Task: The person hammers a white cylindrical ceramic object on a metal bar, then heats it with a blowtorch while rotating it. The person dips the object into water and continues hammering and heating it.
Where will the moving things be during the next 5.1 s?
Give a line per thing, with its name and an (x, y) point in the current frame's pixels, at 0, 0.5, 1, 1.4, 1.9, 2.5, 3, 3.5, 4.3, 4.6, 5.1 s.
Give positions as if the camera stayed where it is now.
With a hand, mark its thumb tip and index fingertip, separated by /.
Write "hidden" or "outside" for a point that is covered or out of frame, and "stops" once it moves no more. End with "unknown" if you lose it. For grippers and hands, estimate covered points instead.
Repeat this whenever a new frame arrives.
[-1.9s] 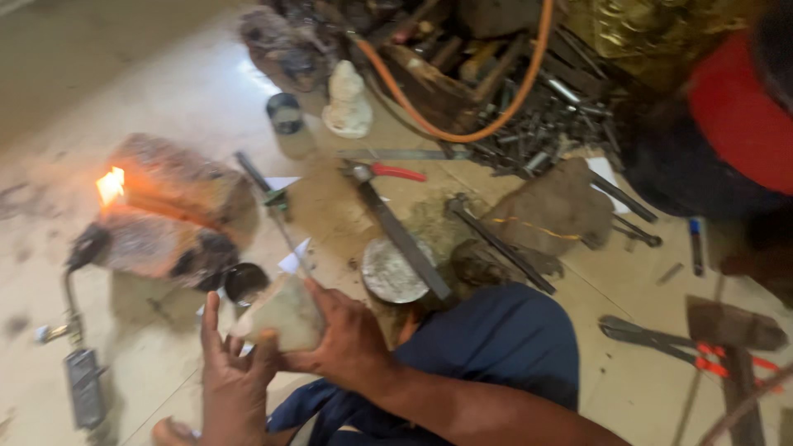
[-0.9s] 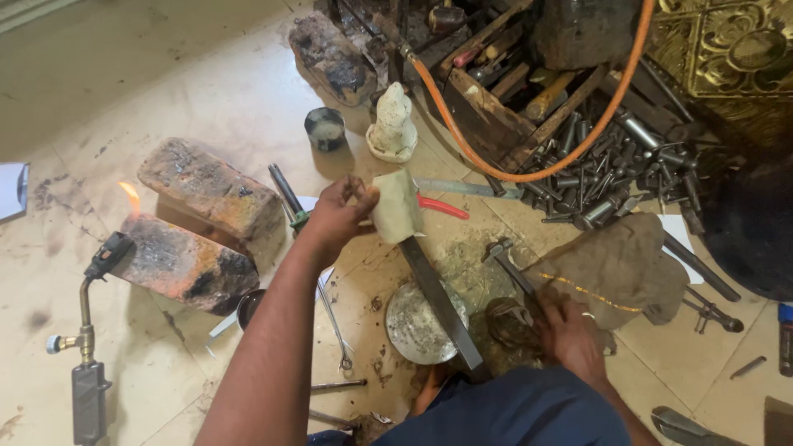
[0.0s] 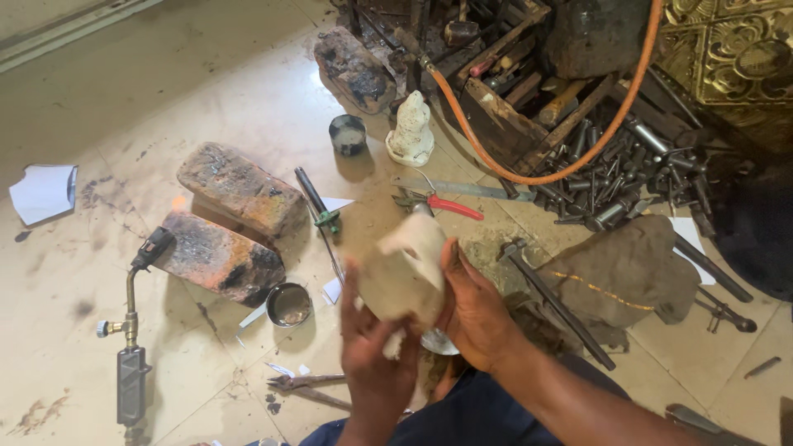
white hollow cylinder: (403, 273) (352, 311) (397, 167) (417, 218) (428, 211) (423, 213) (431, 212) (431, 216) (436, 228) stops
small dark metal hammer: (555, 304) (555, 304) (538, 288) (559, 279) (613, 264) (590, 167) (482, 198) (466, 207) (476, 200) (472, 200) (466, 207)
brown cloth with yellow stripe: (619, 273) (619, 273) (619, 273) (620, 268) (602, 281) (624, 270) stops
left hand: (406, 321)/(398, 313) (370, 342)/(325, 265) (411, 179)/(351, 134) (420, 249)/(387, 191) (415, 250)/(414, 176) (412, 240)/(398, 185) (432, 242)/(401, 189) (425, 244)/(404, 192) (420, 255)/(410, 203) (424, 249)/(411, 208) (419, 246)/(410, 204)
right hand: (448, 253)/(423, 244) (400, 311)/(400, 239) (557, 327)/(558, 296) (582, 314)/(585, 289) (627, 294)/(648, 276) (594, 228)/(591, 218) (508, 250)/(498, 213) (504, 260)/(484, 216) (502, 258)/(488, 214) (501, 254)/(489, 213) (501, 261)/(483, 218)

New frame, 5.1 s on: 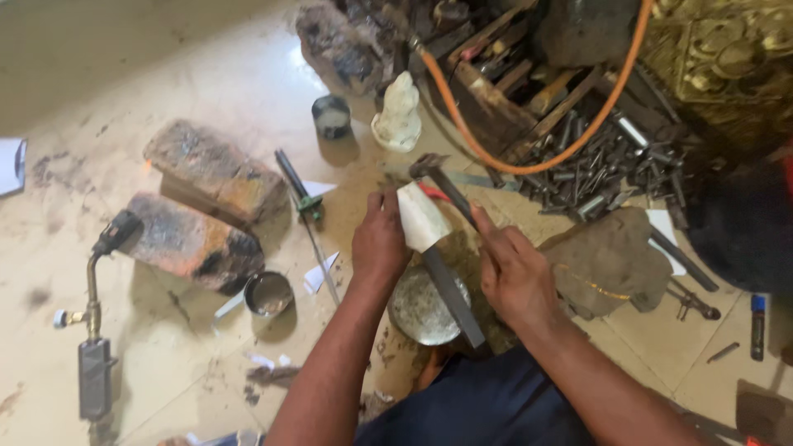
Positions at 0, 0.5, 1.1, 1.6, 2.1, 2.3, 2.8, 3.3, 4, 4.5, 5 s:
white hollow cylinder: (421, 217) (418, 212) (416, 214) (414, 215) (417, 220) (419, 215) (415, 206) (412, 202) stops
small dark metal hammer: (455, 196) (467, 188) (441, 209) (439, 211) (439, 215) (458, 195) (467, 189) (458, 194) (458, 192) stops
left hand: (404, 235)/(396, 192) (403, 234)/(389, 185) (404, 235)/(388, 185) (406, 233)/(388, 185) (403, 235)/(389, 189) (403, 232)/(391, 191) (402, 225)/(387, 180) (397, 219)/(386, 178) (403, 227)/(386, 176) (406, 229)/(384, 178) (403, 222)/(380, 176)

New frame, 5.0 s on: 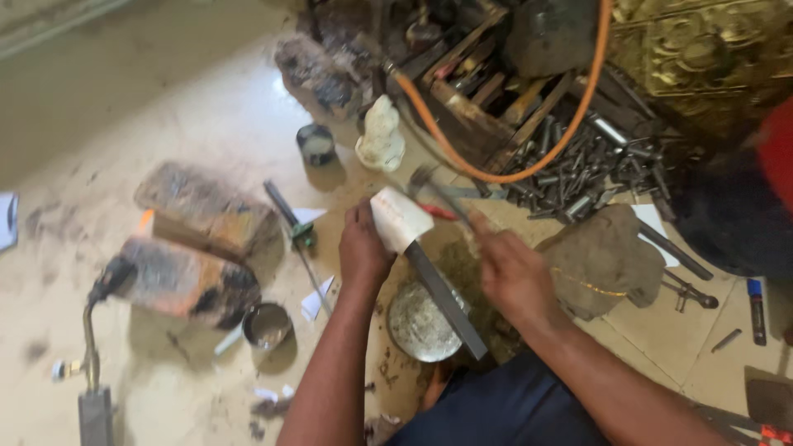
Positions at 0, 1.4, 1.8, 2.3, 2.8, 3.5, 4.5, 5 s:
small dark metal hammer: (451, 204) (435, 221) (456, 199) (459, 197) (462, 205) (467, 201) (456, 202) (459, 196)
left hand: (396, 240)/(368, 196) (392, 242)/(373, 199) (395, 245)/(374, 198) (399, 243)/(374, 197) (395, 240)/(371, 193) (391, 226)/(368, 189) stops
right hand: (485, 256)/(470, 218) (482, 264)/(465, 230) (484, 258)/(470, 219) (487, 263)/(470, 221) (487, 237)/(484, 202) (487, 254)/(471, 214) stops

